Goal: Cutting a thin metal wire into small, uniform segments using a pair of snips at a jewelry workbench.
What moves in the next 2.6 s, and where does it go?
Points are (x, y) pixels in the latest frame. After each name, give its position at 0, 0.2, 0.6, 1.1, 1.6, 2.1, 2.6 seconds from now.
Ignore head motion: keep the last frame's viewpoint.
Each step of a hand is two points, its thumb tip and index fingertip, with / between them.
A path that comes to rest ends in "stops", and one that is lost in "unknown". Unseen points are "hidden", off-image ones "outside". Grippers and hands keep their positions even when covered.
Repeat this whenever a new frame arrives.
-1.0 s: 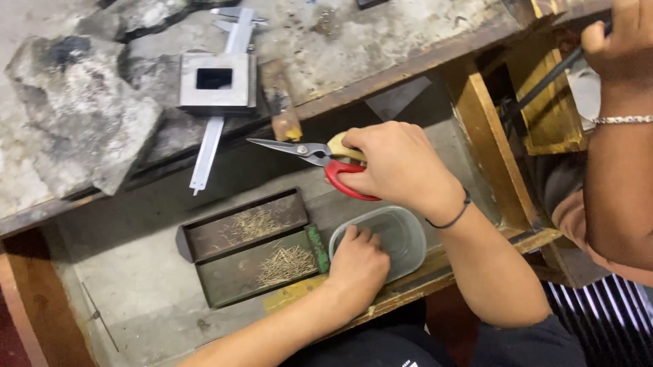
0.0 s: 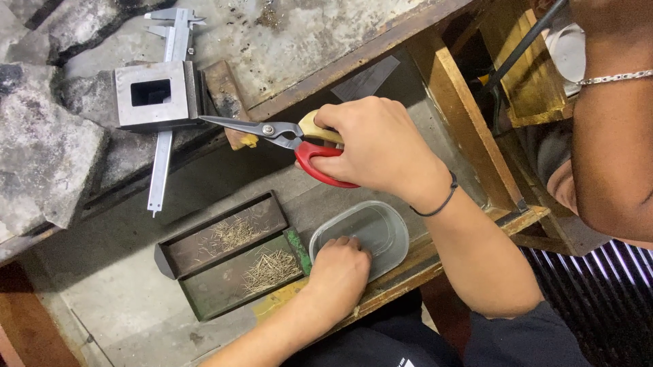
snips with red and yellow handles: (292, 137) (293, 133) (298, 124) (301, 119) (301, 115) (303, 111) (379, 181)
left hand: (357, 271)/(359, 269) (356, 274)/(355, 269) (361, 274)/(352, 263) (358, 267)/(352, 265) (354, 262)/(349, 259) (357, 261)/(353, 259) (366, 257)/(363, 257)
right hand: (317, 152)/(331, 141) (318, 148)/(337, 140) (320, 152)/(323, 125) (322, 146)/(326, 119) (324, 141)/(328, 117) (328, 138)/(333, 116) (382, 204)/(392, 197)

